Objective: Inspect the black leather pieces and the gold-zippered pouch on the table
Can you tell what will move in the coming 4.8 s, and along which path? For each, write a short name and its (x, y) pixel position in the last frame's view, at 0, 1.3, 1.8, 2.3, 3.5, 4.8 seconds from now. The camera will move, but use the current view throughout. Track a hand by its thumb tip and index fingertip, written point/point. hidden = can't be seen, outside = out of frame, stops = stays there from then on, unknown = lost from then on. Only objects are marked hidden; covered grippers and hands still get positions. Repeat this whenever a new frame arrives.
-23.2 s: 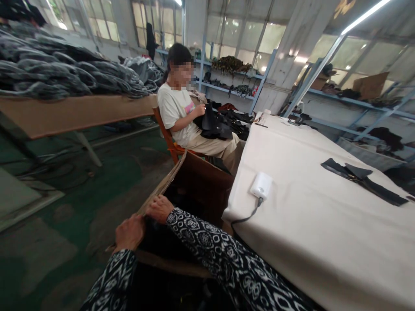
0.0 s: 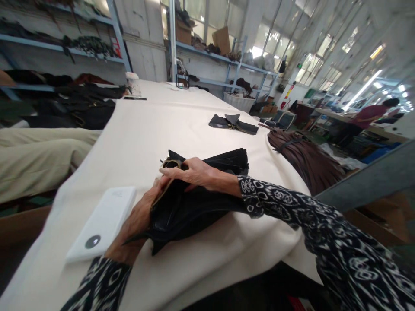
black leather pouch with gold zipper: (191, 199) (182, 192) (189, 187) (185, 187) (187, 177) (177, 158)
left hand: (172, 183)/(174, 169) (165, 181)/(163, 176) (176, 198)/(175, 185) (154, 181)/(151, 170) (167, 183)/(169, 197) (147, 176)/(159, 175)
right hand: (164, 173)/(175, 180) (189, 166)/(193, 175) (199, 161)/(193, 173) (191, 161)/(185, 166) (202, 152)/(197, 162) (200, 155)/(200, 164)

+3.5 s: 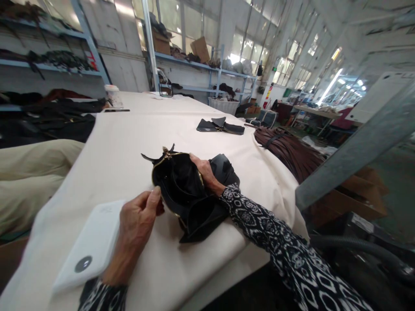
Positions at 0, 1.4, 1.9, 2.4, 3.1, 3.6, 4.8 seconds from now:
black leather pouch with gold zipper: (180, 181) (168, 164) (186, 158) (165, 172) (158, 170) (163, 166) hidden
left hand: (160, 189)/(163, 203) (139, 185)/(151, 183) (176, 195)/(174, 187) unknown

